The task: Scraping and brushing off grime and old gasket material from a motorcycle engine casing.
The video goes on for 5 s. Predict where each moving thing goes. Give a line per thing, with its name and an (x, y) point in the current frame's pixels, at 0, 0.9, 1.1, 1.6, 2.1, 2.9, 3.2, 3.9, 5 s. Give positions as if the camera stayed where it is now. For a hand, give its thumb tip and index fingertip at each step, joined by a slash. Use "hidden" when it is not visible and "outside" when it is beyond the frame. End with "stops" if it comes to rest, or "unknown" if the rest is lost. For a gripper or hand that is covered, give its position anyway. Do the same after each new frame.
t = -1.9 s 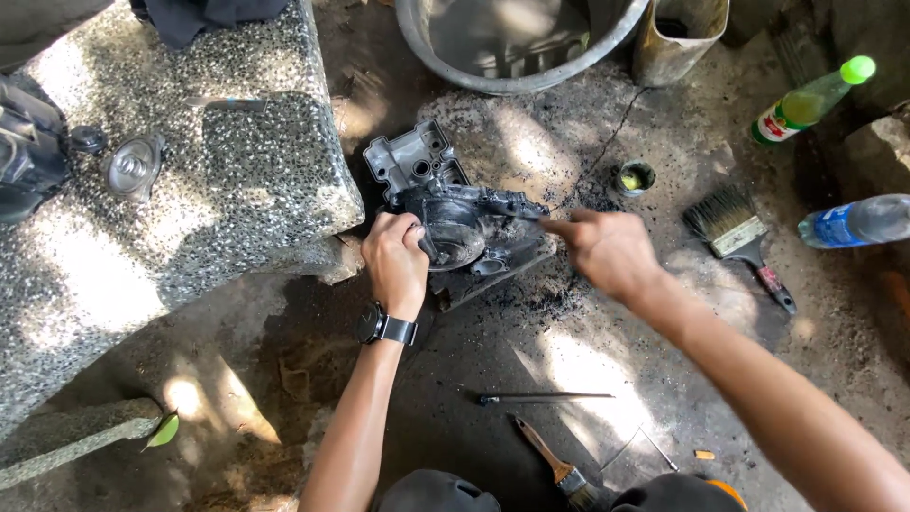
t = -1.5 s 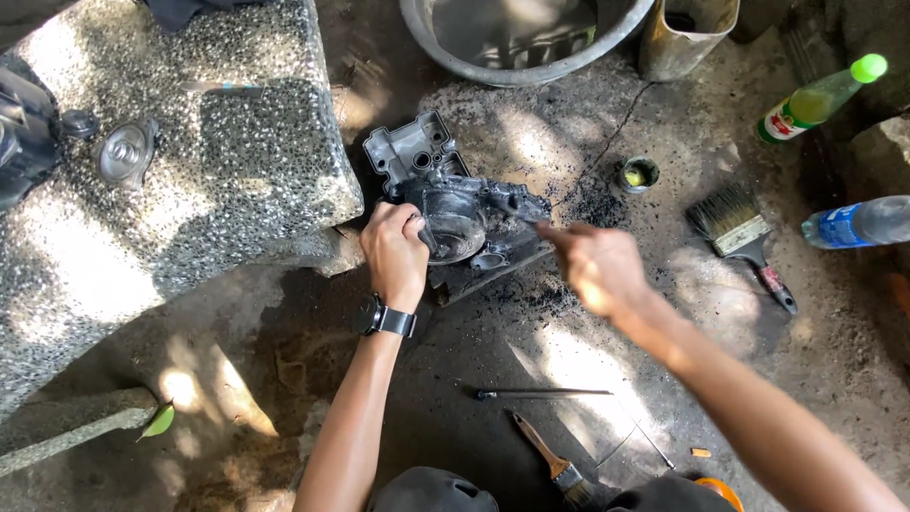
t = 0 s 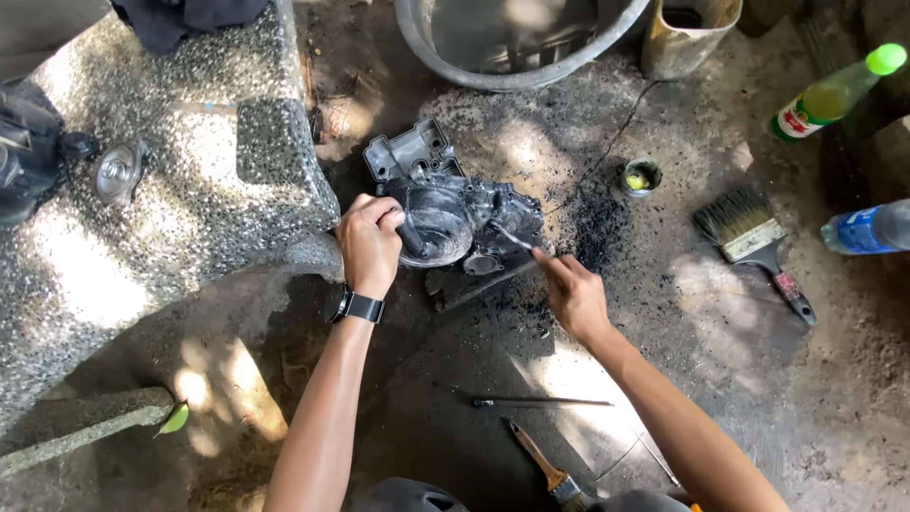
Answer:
dark metal engine casing: (458, 222) (456, 226) (454, 225) (454, 223) (455, 222) (469, 230) (468, 236) (468, 233) (483, 228)
grimy toothbrush: (518, 242) (514, 255) (524, 240) (514, 268) (525, 278) (523, 295) (598, 277) (658, 192) (561, 243)
left hand: (395, 213)/(396, 209) (395, 212)/(395, 210) (390, 211)/(396, 212) (396, 208)/(394, 207) (393, 208)/(394, 204) (397, 218)/(396, 211) (400, 236)/(399, 231) (401, 242)/(399, 238) (413, 239)/(414, 237)
right hand: (546, 268)/(532, 250) (555, 269)/(529, 256) (561, 257)/(530, 247) (541, 277)/(529, 268) (547, 295)/(538, 281) (535, 317)/(532, 303) (616, 312)/(610, 303) (680, 206)/(675, 211) (574, 267)/(573, 253)

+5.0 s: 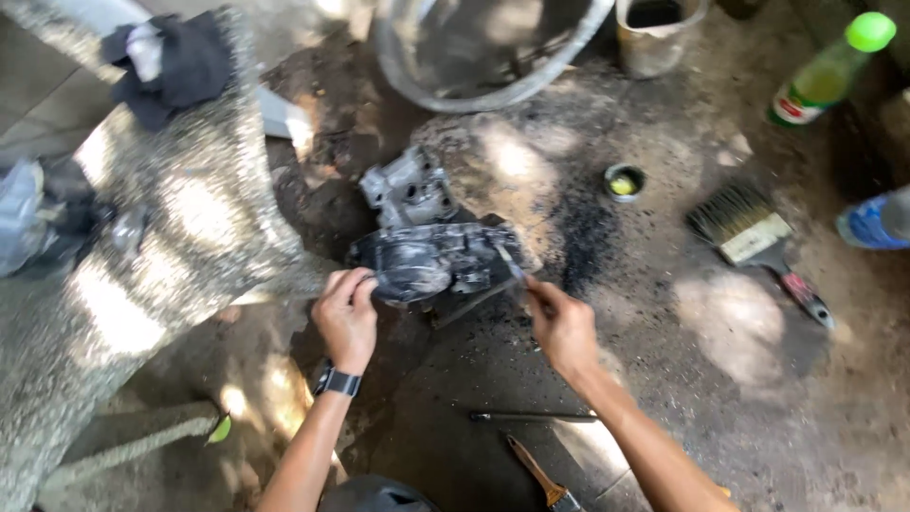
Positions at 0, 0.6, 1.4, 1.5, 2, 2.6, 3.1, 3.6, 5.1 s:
dark metal engine casing: (434, 260) (412, 269) (397, 275) (399, 276) (398, 275) (402, 276) (404, 273) (413, 269) (404, 270)
grimy toothbrush: (515, 269) (431, 262) (446, 259) (448, 259) (435, 264) (642, 202) (624, 227) (470, 276) (446, 254)
right hand: (528, 293)/(527, 279) (451, 286)/(448, 282) (478, 300)/(465, 264) (473, 294)/(466, 263) (471, 298)/(460, 280) (667, 217)/(667, 218) (650, 253)/(646, 246) (493, 299)/(486, 287) (481, 272)/(465, 259)

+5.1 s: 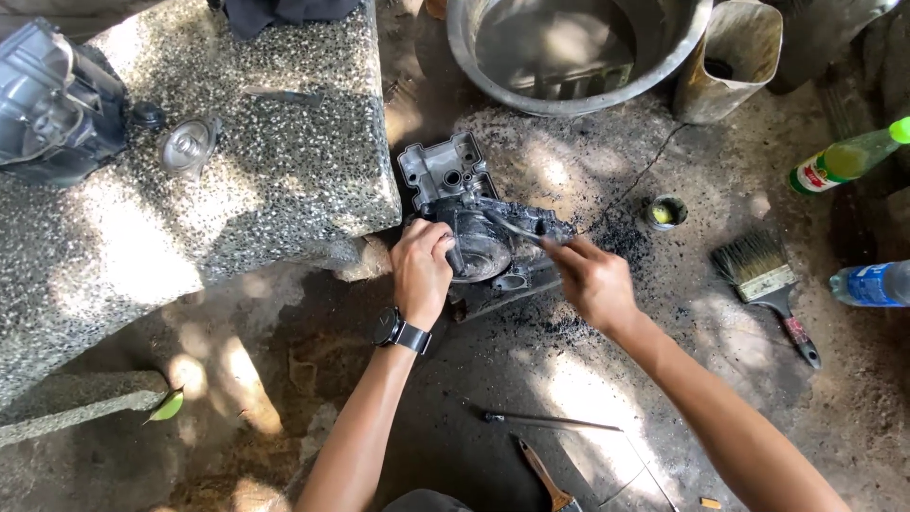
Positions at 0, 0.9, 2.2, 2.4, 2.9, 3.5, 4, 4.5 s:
grimy toothbrush: (526, 235) (524, 228) (561, 249) (668, 237) (674, 221) (531, 235) (553, 241) (549, 234)
right hand: (560, 257)/(546, 242) (554, 254)/(544, 246) (577, 278)/(570, 263) (688, 262)/(684, 254) (699, 234)/(697, 237) (561, 251)/(552, 241) (570, 254)/(567, 245) (578, 250)/(571, 245)

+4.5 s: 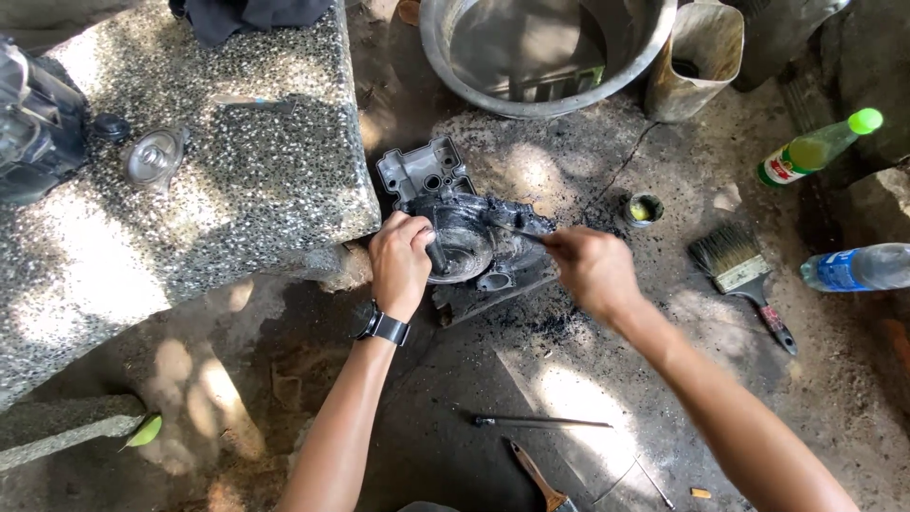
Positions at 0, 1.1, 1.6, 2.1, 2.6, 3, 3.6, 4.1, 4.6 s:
dark metal engine casing: (476, 240) (473, 242) (466, 241) (467, 242) (467, 242) (468, 242) (481, 253) (491, 258) (492, 253)
grimy toothbrush: (529, 235) (509, 273) (509, 262) (515, 254) (495, 276) (516, 297) (624, 333) (661, 336) (674, 352)
left hand: (424, 232)/(426, 234) (422, 229)/(425, 231) (420, 225)/(422, 227) (417, 229)/(420, 231) (414, 231)/(418, 230) (414, 231)/(420, 233) (423, 249)/(426, 245) (434, 253)/(434, 250) (433, 251)/(431, 250)
right hand: (558, 249)/(551, 244) (537, 281)/(529, 276) (541, 268)/(531, 268) (540, 258)/(529, 257) (537, 273)/(519, 272) (543, 307)/(535, 298) (643, 355)/(643, 345) (659, 376)/(655, 361) (549, 438)/(542, 419)

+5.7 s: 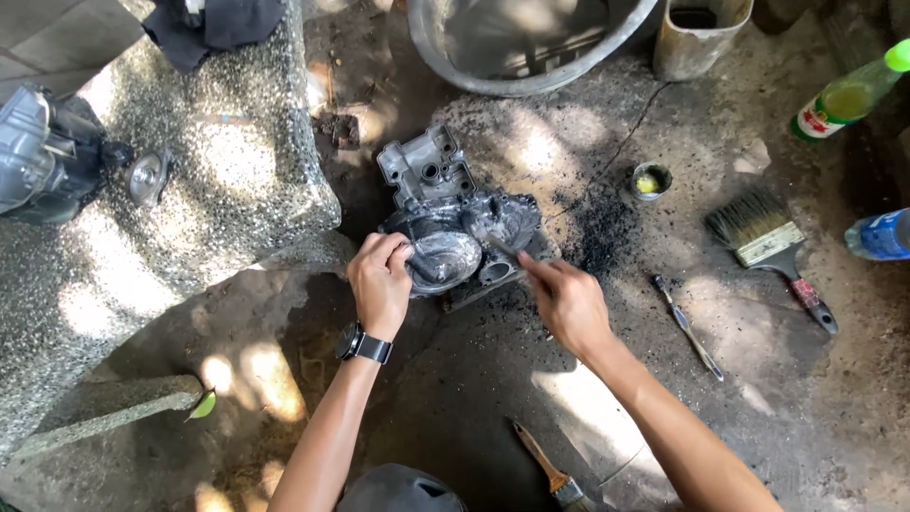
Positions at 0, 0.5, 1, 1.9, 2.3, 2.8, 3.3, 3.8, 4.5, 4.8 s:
dark metal engine casing: (462, 242) (459, 240) (454, 245) (459, 247) (456, 247) (451, 245) (439, 240) stops
long thin dark wire brush: (512, 256) (512, 264) (536, 284) (511, 255) (514, 266) (505, 246) (481, 253) (490, 243) (486, 238) (505, 239)
right hand: (534, 280)/(521, 261) (533, 286)/(522, 266) (551, 314)/(552, 292) (532, 286)/(523, 263) (536, 292)/(527, 270) (526, 274)/(517, 242) (496, 280)/(501, 276) (515, 275)/(511, 253) (506, 272)/(498, 254) (531, 273)/(521, 245)

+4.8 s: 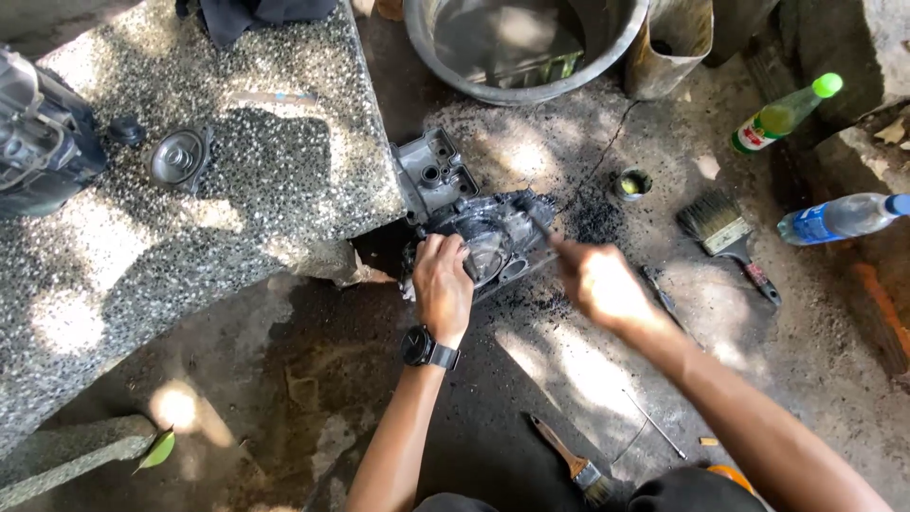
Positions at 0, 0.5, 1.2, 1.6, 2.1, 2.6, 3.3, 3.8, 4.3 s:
long thin dark wire brush: (546, 232) (552, 251) (538, 239) (540, 251) (542, 245) (558, 230) (551, 220) (548, 225) (549, 228)
left hand: (458, 249)/(462, 242) (455, 252)/(458, 242) (452, 250)/(456, 241) (446, 244)/(451, 237) (449, 246)/(455, 240) (453, 266)/(453, 260) (455, 272)/(458, 263) stops
right hand: (569, 263)/(554, 239) (566, 288)/(551, 266) (559, 289)/(547, 252) (555, 289)/(547, 253) (558, 275)/(547, 246) (578, 243)/(572, 228) (580, 233)/(565, 220) (561, 250)/(554, 235) (575, 253)/(562, 232)

